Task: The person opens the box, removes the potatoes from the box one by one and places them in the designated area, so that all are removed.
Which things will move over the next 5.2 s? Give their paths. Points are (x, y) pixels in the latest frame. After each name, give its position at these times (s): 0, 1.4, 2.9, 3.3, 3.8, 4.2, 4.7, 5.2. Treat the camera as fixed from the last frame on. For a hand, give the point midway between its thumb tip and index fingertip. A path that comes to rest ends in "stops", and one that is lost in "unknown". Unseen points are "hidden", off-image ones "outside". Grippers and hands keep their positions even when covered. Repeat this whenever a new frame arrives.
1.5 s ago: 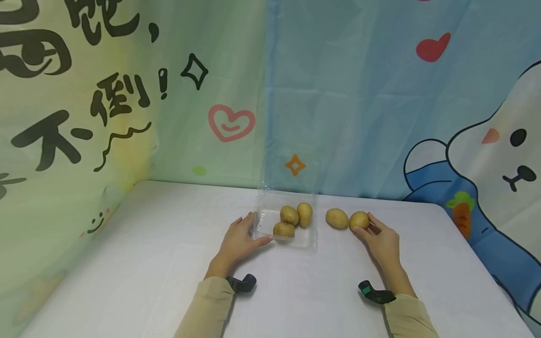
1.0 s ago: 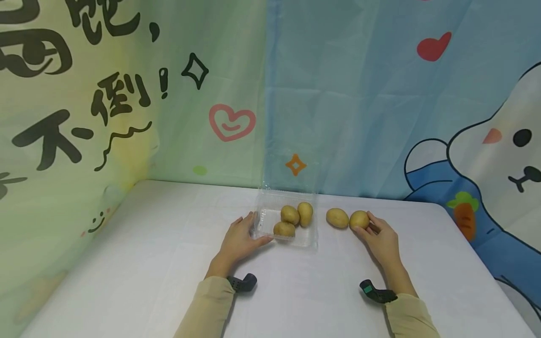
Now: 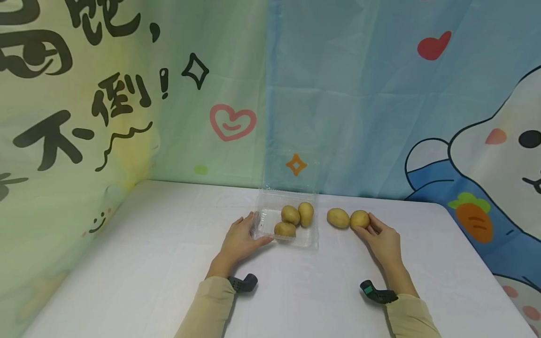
right hand: (367, 218) (368, 219) (323, 201) (299, 226) (291, 231) stops

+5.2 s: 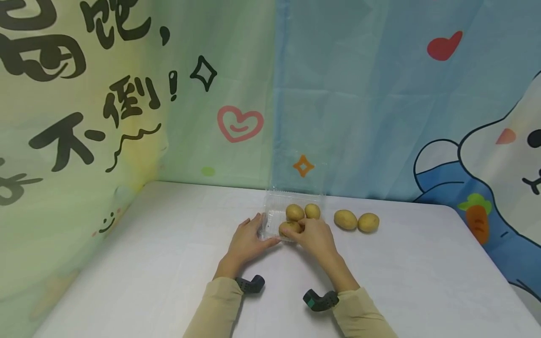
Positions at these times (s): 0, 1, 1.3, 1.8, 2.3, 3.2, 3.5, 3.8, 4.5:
potato with dark blemish: (289, 229) (290, 226) (290, 225) (291, 223) (297, 221) (306, 220) (313, 218) (312, 220) (317, 218)
right hand: (297, 231) (296, 225) (298, 223) (298, 222) (303, 220) (309, 215) (314, 214) (314, 216) (318, 215)

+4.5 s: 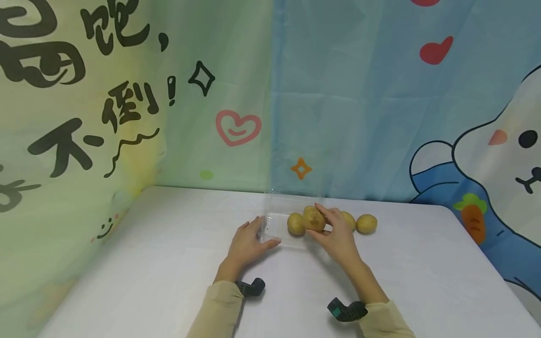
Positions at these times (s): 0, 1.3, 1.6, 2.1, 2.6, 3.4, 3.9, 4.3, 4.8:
potato with dark blemish: (315, 220) (350, 225) (359, 224) (378, 222) (386, 223) (358, 235) (350, 237) (346, 238) (345, 237)
right hand: (317, 217) (350, 223) (360, 221) (379, 219) (388, 220) (362, 230) (354, 233) (352, 234) (350, 234)

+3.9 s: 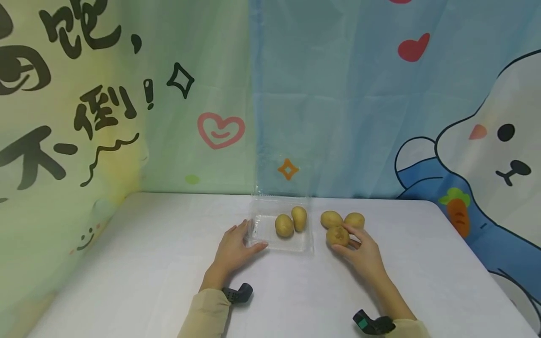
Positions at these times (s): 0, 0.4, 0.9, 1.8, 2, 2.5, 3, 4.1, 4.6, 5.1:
right hand: (342, 232) (339, 233) (338, 233) (338, 233) (338, 233) (340, 232) (341, 232) (322, 217) (295, 213) (287, 219)

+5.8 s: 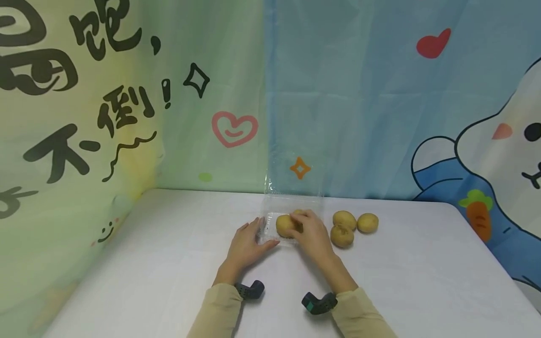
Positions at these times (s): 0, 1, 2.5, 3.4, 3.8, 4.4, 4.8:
round yellow potato: (287, 226) (285, 227) (285, 222) (304, 216) (339, 220) (361, 223) (365, 227)
right hand: (295, 222) (290, 224) (290, 218) (312, 213) (344, 217) (365, 220) (370, 225)

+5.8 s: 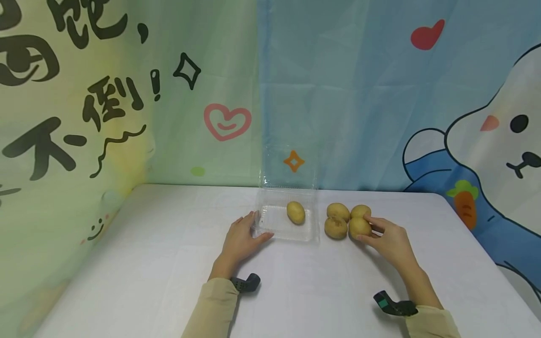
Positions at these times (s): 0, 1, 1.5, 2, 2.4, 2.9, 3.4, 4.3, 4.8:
right hand: (366, 225) (364, 226) (363, 226) (363, 225) (364, 225) (364, 216) (327, 202) (300, 213) (296, 209)

